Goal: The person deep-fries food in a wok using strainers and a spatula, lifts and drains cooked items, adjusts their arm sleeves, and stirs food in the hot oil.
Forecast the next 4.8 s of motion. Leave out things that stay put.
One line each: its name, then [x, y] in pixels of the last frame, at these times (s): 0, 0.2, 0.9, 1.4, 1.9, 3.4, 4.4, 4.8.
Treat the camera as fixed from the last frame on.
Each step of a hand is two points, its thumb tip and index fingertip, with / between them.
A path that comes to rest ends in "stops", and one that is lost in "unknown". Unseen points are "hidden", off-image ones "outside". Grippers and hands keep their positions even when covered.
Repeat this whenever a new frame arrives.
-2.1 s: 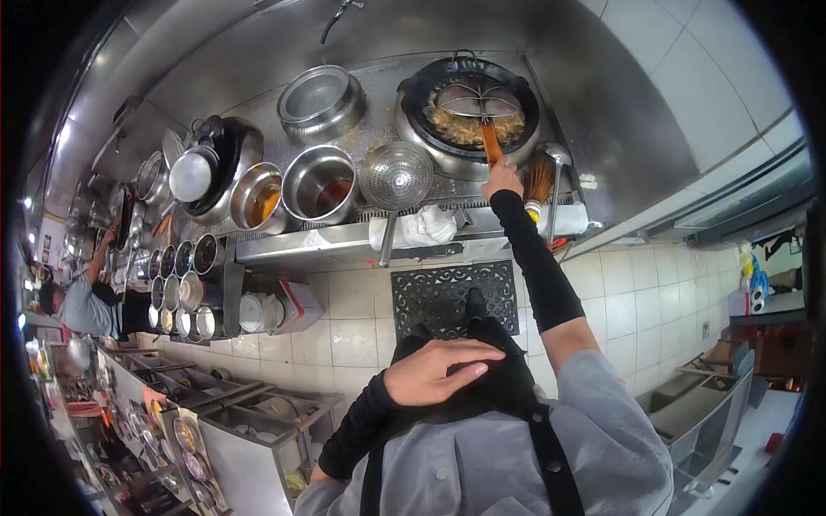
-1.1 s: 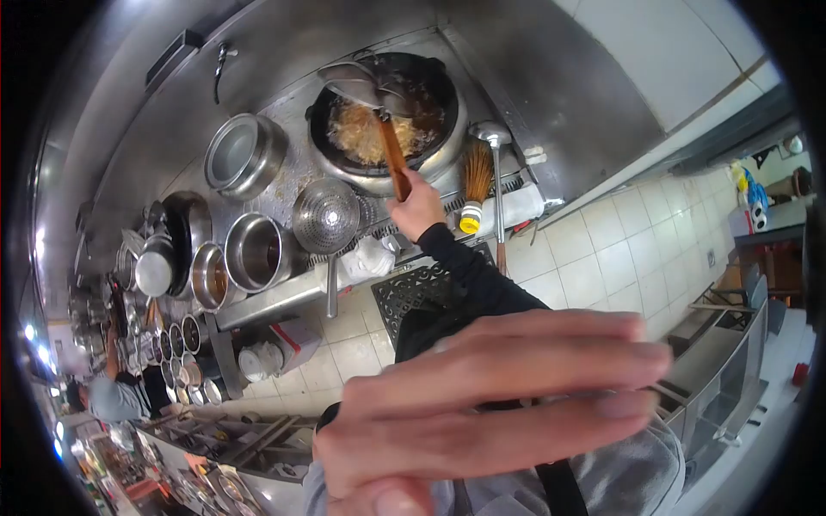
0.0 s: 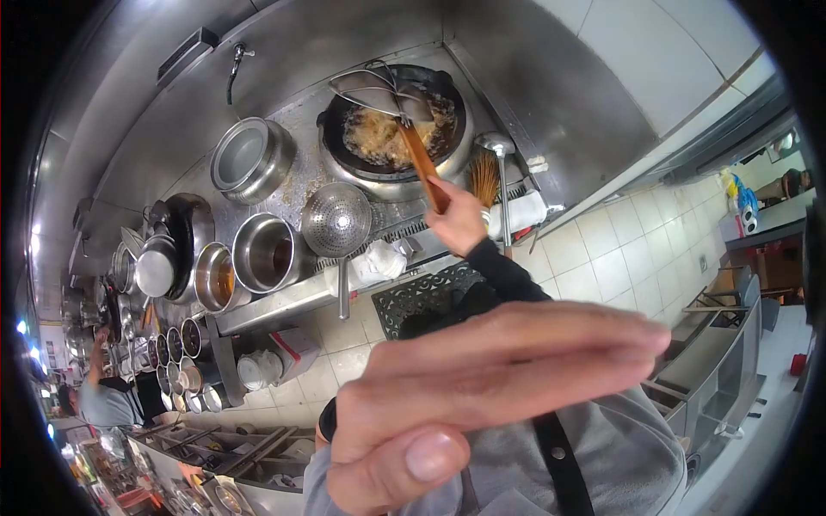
wire mesh strainer with wooden handle: [395, 110] [393, 113] [387, 140] stops
left hand: [439, 437]/[631, 370] [433, 428]/[613, 330] [582, 78]/[622, 87] [593, 50]/[620, 78] [602, 52]/[618, 76] [590, 156]/[591, 156] [488, 338]/[480, 330] [502, 332]/[498, 327]
right hand: [433, 212]/[435, 181] [396, 207]/[400, 175] [419, 214]/[412, 203] [577, 82]/[557, 93] [574, 68]/[556, 81] [556, 189]/[544, 185] [428, 318]/[429, 322] [455, 307]/[460, 311]

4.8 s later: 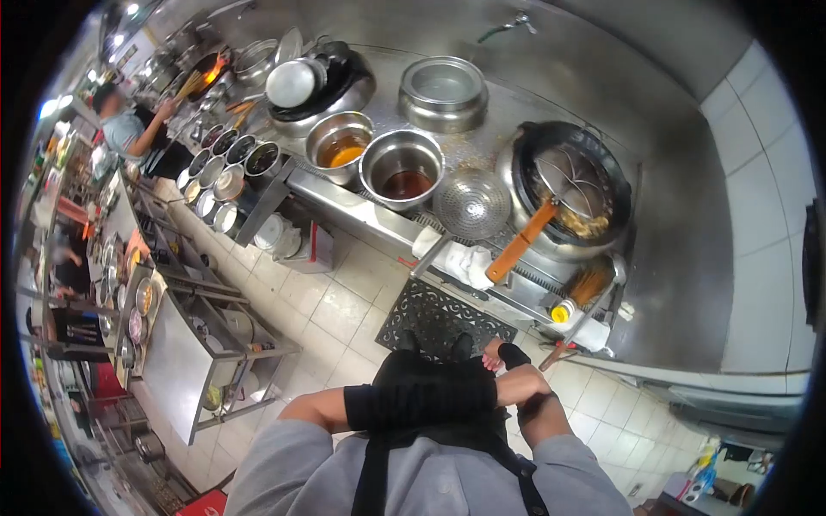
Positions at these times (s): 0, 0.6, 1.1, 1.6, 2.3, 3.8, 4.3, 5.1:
wire mesh strainer with wooden handle: [560, 193] [560, 193] [560, 193] [560, 193] [560, 193] [564, 168] [549, 160] [555, 177]
long-handled steel ladle: [594, 307] [594, 307] [594, 307] [594, 307] [594, 307] [602, 253] [615, 198] [638, 229]
left hand: [532, 401]/[532, 395] [563, 366]/[573, 353] [561, 377]/[571, 369] [485, 382]/[488, 371] [479, 365]/[484, 351] [522, 281]/[529, 257] [541, 260]/[538, 247] [561, 268]/[562, 265]
right hand: [481, 349]/[481, 355] [512, 343]/[509, 340] [520, 349]/[519, 348] [535, 328]/[532, 327] [543, 321]/[539, 319] [608, 324]/[611, 317] [624, 252]/[626, 247] [647, 291]/[649, 277]

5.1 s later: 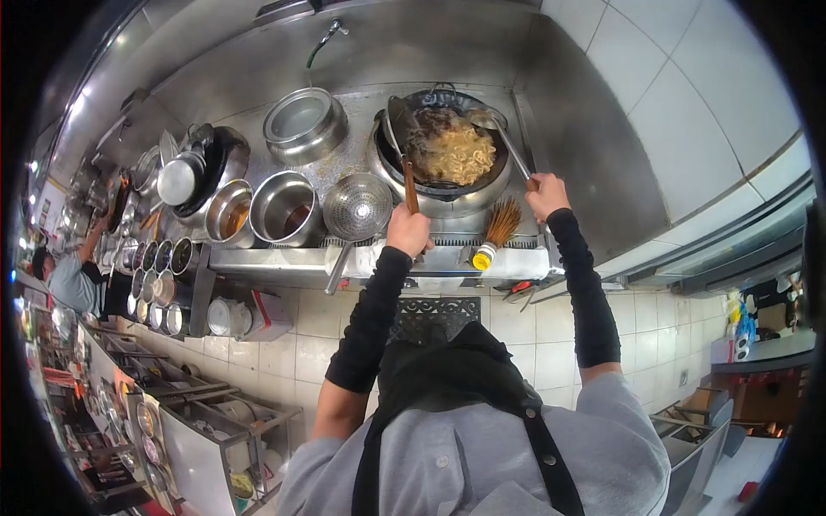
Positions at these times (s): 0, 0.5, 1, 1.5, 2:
wire mesh strainer with wooden handle: [403, 144] [406, 150] [408, 156] [422, 160] [408, 160]
long-handled steel ladle: [507, 144] [490, 167] [484, 146] [493, 163] [445, 145]
left hand: [424, 218]/[425, 215] [432, 216]/[433, 216] [419, 221]/[423, 219] [420, 217]/[426, 213] [381, 214]/[393, 203]
right hand: [534, 193]/[533, 179] [512, 226]/[512, 217] [502, 202]/[505, 190] [496, 210]/[500, 206] [456, 210]/[464, 190]

